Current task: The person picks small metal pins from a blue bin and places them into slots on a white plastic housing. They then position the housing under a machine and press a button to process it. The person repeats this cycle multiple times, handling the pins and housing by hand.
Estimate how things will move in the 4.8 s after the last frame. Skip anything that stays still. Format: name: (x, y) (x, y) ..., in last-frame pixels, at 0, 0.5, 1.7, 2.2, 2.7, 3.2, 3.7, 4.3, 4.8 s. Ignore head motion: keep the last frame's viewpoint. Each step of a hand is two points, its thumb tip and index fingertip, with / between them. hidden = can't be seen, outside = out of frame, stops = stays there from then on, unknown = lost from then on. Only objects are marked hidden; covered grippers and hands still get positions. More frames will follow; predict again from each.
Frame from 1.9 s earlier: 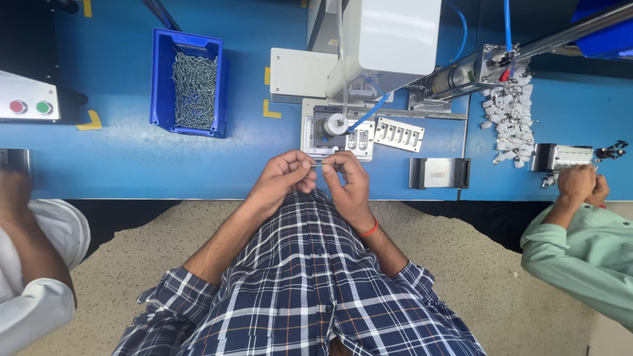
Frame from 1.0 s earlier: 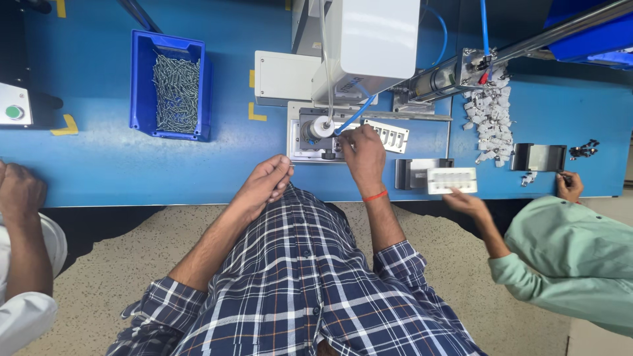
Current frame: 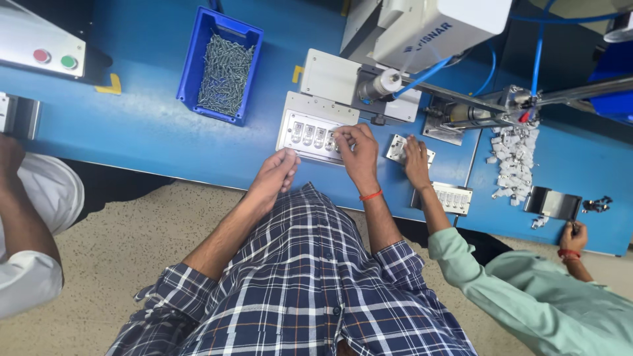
bunch of small metal pins: (294, 157) (293, 157) (305, 164) (310, 159) (312, 153) (308, 154) (297, 148) (305, 146) (281, 138)
left hand: (291, 151)/(298, 165) (294, 156)/(299, 161) (303, 166)/(312, 159) (310, 165)/(317, 147) (310, 155)/(310, 145) (308, 156)/(311, 150) (298, 148)/(293, 136) (305, 147)/(302, 139) (284, 138)/(281, 127)
right hand: (337, 137)/(337, 131) (342, 140)/(343, 136) (331, 142)/(332, 137) (317, 163)/(315, 151) (321, 159)/(319, 151) (324, 142)/(326, 137) (317, 139)/(318, 134) (314, 151)/(312, 144) (313, 136)/(313, 131)

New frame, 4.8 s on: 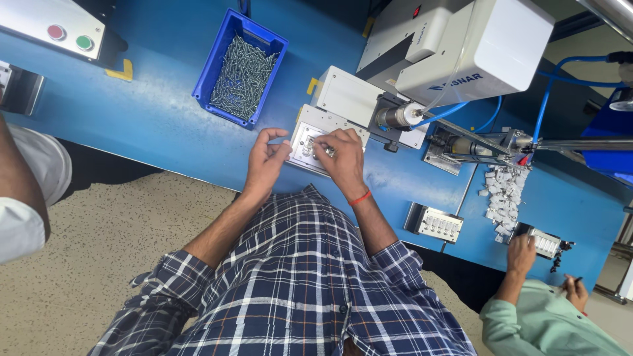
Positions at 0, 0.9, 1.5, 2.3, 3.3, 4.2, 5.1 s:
white five-slot housing tray: (322, 150) (261, 101) outside stops
white five-slot housing tray: (440, 224) (440, 224) (440, 224) (437, 221) (321, 150) stops
white five-slot housing tray: hidden outside outside outside outside (226, 157) (320, 183)
left hand: (288, 145)/(286, 133) (248, 163)/(247, 155) (225, 165)/(229, 162) (279, 159)/(279, 153) (292, 189)/(297, 152) (257, 183)/(237, 151) (305, 177)/(302, 166)
right hand: (316, 147)/(317, 142) (261, 121)/(266, 82) (249, 159)/(249, 146) (426, 225)/(433, 204) (307, 169)/(316, 130) (417, 73)/(428, 51) (311, 198)/(303, 169)

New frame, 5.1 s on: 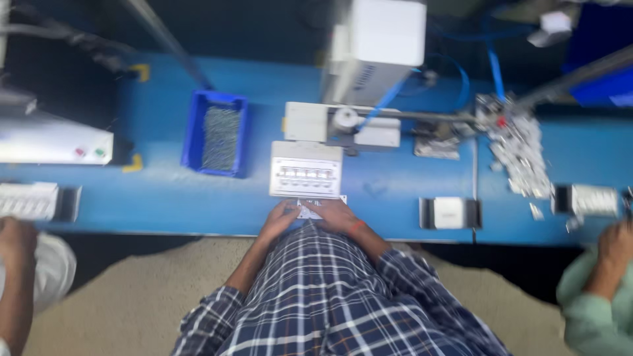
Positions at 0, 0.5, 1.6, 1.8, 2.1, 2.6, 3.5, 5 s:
white five-slot housing tray: (318, 208) (419, 179) (452, 179) stops
bunch of small metal pins: hidden hidden hidden hidden hidden hidden (219, 146) (281, 200)
left hand: (304, 207)/(300, 197) (261, 209)/(259, 201) (252, 208)/(251, 202) (225, 186)/(225, 182) (219, 146)/(211, 129) (232, 144)/(232, 130) (218, 133)/(222, 122) (281, 196)/(286, 192)
right hand: (316, 225)/(301, 200) (404, 181)/(399, 170) (373, 162)/(372, 152) (344, 220)/(358, 193) (338, 226)/(356, 194) (337, 222)/(356, 191) (335, 218)/(355, 187) (332, 233)/(331, 225)

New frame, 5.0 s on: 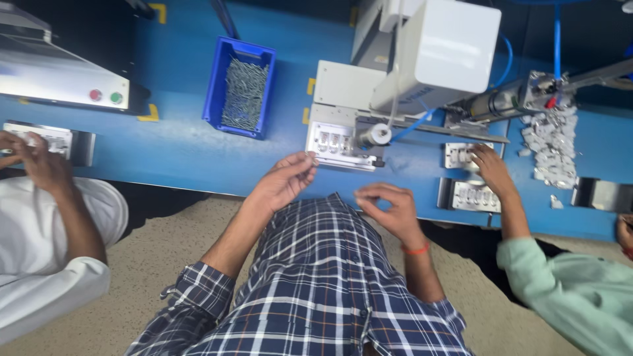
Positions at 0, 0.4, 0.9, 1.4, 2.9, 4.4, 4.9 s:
bunch of small metal pins: (307, 165) (335, 183) (346, 184) (352, 187) (357, 186) (356, 185) (341, 181)
left hand: (308, 161)/(313, 157) (333, 183)/(341, 183) (344, 187)/(349, 186) (350, 190)/(355, 190) (362, 188)/(364, 185) (357, 187)/(360, 190) (343, 184)/(347, 185)
right hand: (359, 202)/(358, 195) (343, 195)/(344, 187) (351, 194)/(356, 188) (358, 196)/(362, 190) (391, 152)/(392, 148) (364, 189)/(365, 182) (395, 150)/(397, 147)

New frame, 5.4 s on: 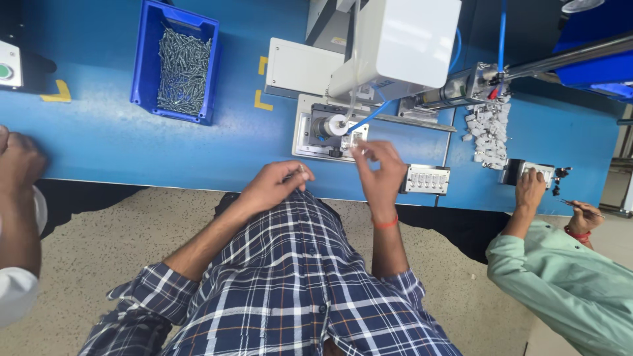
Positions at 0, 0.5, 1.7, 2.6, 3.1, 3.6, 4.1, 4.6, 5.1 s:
bunch of small metal pins: (301, 173) (305, 177) (259, 160) (269, 156) (257, 145) (255, 151) (263, 150) (251, 145) (243, 149)
left hand: (307, 176)/(311, 179) (305, 181)/(303, 180) (259, 164)/(262, 149) (272, 159)/(272, 147) (256, 146)/(259, 134) (259, 156)/(259, 144) (262, 151)/(262, 144) (252, 148)/(249, 138) (244, 151)/(243, 143)
right hand: (352, 149)/(358, 140) (307, 182)/(310, 174) (289, 130)/(291, 125) (273, 160)/(272, 151) (285, 136)/(286, 128) (278, 128)/(279, 122) (273, 154)/(272, 147) (269, 128)/(268, 123) (271, 125)/(272, 119)

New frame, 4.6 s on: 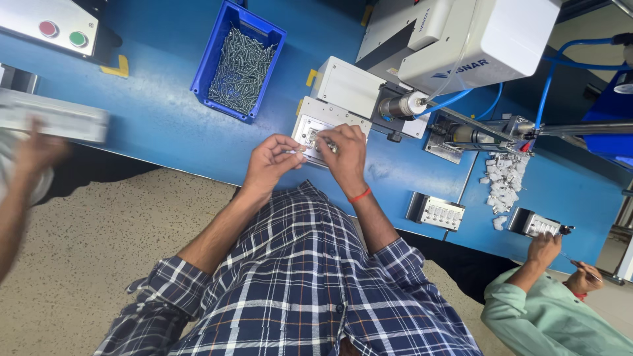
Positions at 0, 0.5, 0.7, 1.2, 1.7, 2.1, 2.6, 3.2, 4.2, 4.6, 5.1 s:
white five-slot housing tray: (54, 117) (54, 117) (54, 117) (54, 117) (54, 117) (54, 117) (54, 117) (265, 147) (456, 179) stops
white five-slot housing tray: (330, 141) (330, 141) (330, 141) (330, 141) (335, 141) (332, 139) (256, 99) outside stops
white five-slot housing tray: (442, 214) (442, 214) (442, 214) (442, 214) (442, 214) (442, 214) (442, 214) (442, 214) (452, 219) (432, 194) (366, 148)
bunch of small metal pins: (298, 152) (289, 154) (290, 155) (290, 155) (281, 156) (253, 169) (242, 173) hidden hidden hidden hidden
left hand: (299, 155)/(297, 145) (291, 156)/(290, 149) (290, 156)/(290, 150) (290, 158)/(289, 153) (279, 157)/(280, 151) (255, 168)/(255, 158) (245, 170)/(244, 162) (230, 172)/(228, 165) (270, 156)/(270, 157) (293, 164)/(287, 151) (300, 174)/(300, 143)
right hand: (318, 140)/(318, 136) (317, 137)/(320, 131) (317, 134)/(318, 130) (330, 129)/(330, 125) (331, 155)/(342, 116) (336, 157)/(341, 120) (264, 119)/(268, 79) (256, 171)/(250, 152) (424, 230)/(433, 198) (402, 207)/(416, 174) (321, 157)/(326, 119)

